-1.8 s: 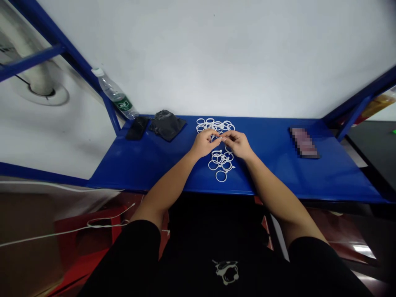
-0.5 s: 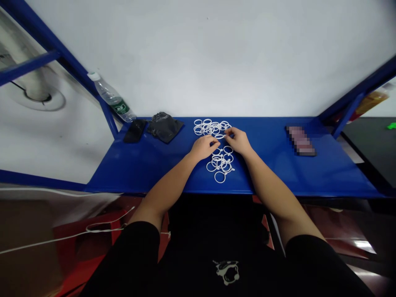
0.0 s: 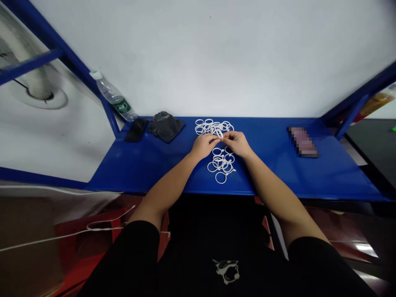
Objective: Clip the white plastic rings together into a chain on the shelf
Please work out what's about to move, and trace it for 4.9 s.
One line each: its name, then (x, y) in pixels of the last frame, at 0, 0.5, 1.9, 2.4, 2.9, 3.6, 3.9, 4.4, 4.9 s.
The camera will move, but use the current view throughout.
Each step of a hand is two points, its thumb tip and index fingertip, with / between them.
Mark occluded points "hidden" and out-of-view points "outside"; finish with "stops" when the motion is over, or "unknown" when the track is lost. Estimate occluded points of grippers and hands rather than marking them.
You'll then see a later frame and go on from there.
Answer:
white plastic ring: (220, 134) (221, 137) (218, 152) (218, 152) (218, 152) (218, 152) hidden hidden hidden
white plastic ring: (230, 128) (230, 128) (230, 128) (231, 132) (224, 136) (220, 138) (226, 144) hidden hidden
white plastic ring: hidden hidden hidden hidden hidden hidden (206, 133) (208, 133) (218, 138)
left hand: (218, 139)/(220, 140) (218, 141)/(221, 143) (215, 142)/(221, 143) (219, 144)/(223, 144) (216, 140)/(220, 139) (218, 140)/(219, 142) (207, 135)/(208, 132) (209, 135)/(211, 136) (216, 139)/(218, 139)
right hand: (219, 139)/(220, 140) (219, 142)/(223, 142) (227, 142)/(224, 142) (234, 137)/(228, 130) (224, 137)/(221, 136) (222, 139)/(219, 140) (222, 145)/(219, 147) (221, 142)/(217, 136) (220, 139)/(216, 138)

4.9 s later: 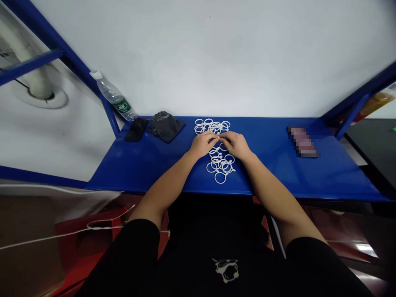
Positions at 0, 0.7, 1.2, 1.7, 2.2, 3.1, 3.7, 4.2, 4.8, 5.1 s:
white plastic ring: hidden hidden (199, 131) (212, 135) (219, 137) (219, 140) hidden hidden hidden hidden
white plastic ring: hidden hidden hidden (197, 132) (197, 132) (200, 133) (210, 132) (219, 139) stops
left hand: (216, 138)/(218, 139) (213, 134)/(214, 134) (199, 134)/(202, 132) (212, 135)/(214, 135) (218, 138)/(219, 136) (202, 135)/(204, 131) (208, 134)/(212, 131) (217, 138)/(219, 139) stops
right hand: (219, 139)/(216, 138) (221, 136)/(217, 136) (218, 144)/(213, 144) (221, 136)/(218, 129) (221, 137)/(218, 137) (222, 136)/(220, 137) (220, 138)/(217, 136) (218, 139)/(218, 142) (219, 140)/(217, 142) (223, 137)/(220, 136)

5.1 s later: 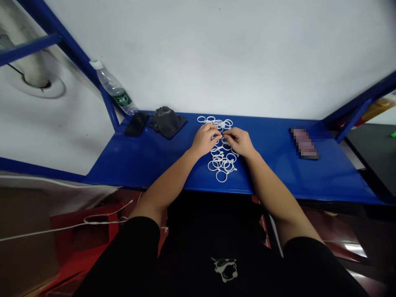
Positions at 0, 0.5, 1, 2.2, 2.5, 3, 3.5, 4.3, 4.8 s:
white plastic ring: (222, 136) (228, 146) hidden hidden hidden hidden hidden hidden hidden
white plastic ring: hidden (230, 129) (227, 131) (225, 132) (224, 134) (218, 146) hidden hidden hidden
white plastic ring: (228, 123) (228, 123) (228, 123) (228, 123) (228, 123) (228, 123) (228, 123) (228, 134) (221, 133)
left hand: (219, 136)/(219, 136) (226, 150)/(228, 149) (223, 140)/(224, 138) (220, 136)/(221, 137) (219, 137)/(220, 140) (215, 135)/(218, 135) (222, 144)/(223, 144) (220, 141)/(221, 141) (219, 137)/(221, 135)
right hand: (225, 135)/(222, 134) (229, 133)/(227, 128) (227, 132)/(226, 129) (222, 136)/(222, 137) (222, 137)/(224, 140) (227, 137)/(223, 138) (224, 133)/(224, 122) (228, 135)/(226, 132) (223, 133)/(219, 132)

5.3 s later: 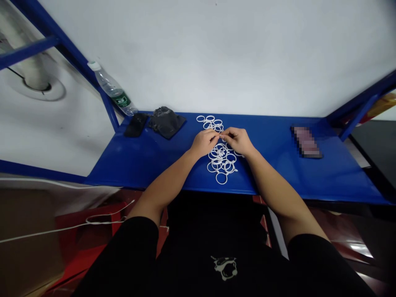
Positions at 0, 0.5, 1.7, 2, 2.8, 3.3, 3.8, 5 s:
white plastic ring: (221, 134) (226, 141) hidden hidden hidden hidden hidden hidden
white plastic ring: hidden (211, 129) (208, 128) (211, 130) (220, 133) (220, 135) (225, 138) hidden
white plastic ring: hidden hidden hidden hidden (207, 128) (207, 128) (211, 133) (221, 137)
left hand: (219, 136)/(220, 138) (210, 135)/(213, 126) (209, 130)/(210, 130) (209, 131)/(211, 124) (217, 136)/(220, 135) (218, 135)/(220, 136) (212, 133)/(214, 129) (220, 133)/(222, 131)

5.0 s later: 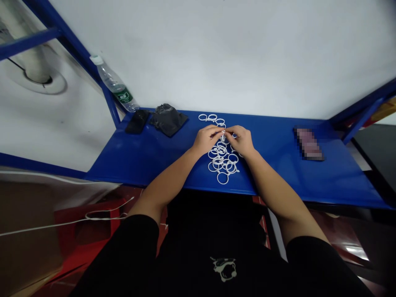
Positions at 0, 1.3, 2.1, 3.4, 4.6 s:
left hand: (222, 132)/(224, 130) (213, 137)/(217, 134) (221, 133)/(223, 133) (217, 136)/(221, 129) (221, 133)/(220, 133)

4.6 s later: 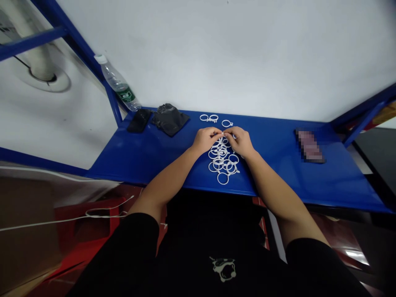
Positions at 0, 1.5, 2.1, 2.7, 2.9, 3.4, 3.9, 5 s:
white plastic ring: (227, 123) (222, 129) (218, 129) (221, 131) (221, 131) (220, 132) (219, 143) hidden
white plastic ring: (213, 117) (213, 117) (213, 117) (213, 117) (213, 117) (213, 117) (213, 117) (223, 131)
left hand: (222, 134)/(221, 134) (220, 136)/(221, 136) (217, 134)/(219, 131) (219, 134)/(221, 132) (220, 132)/(222, 132) (220, 131)/(222, 132) (226, 142)/(227, 142) (221, 132)/(222, 134)
right hand: (225, 133)/(222, 135) (229, 132)/(225, 132) (224, 136)/(218, 134) (224, 132)/(220, 132) (224, 132)/(220, 132) (225, 130)/(223, 132) (214, 121)/(208, 116) (223, 132)/(219, 131)

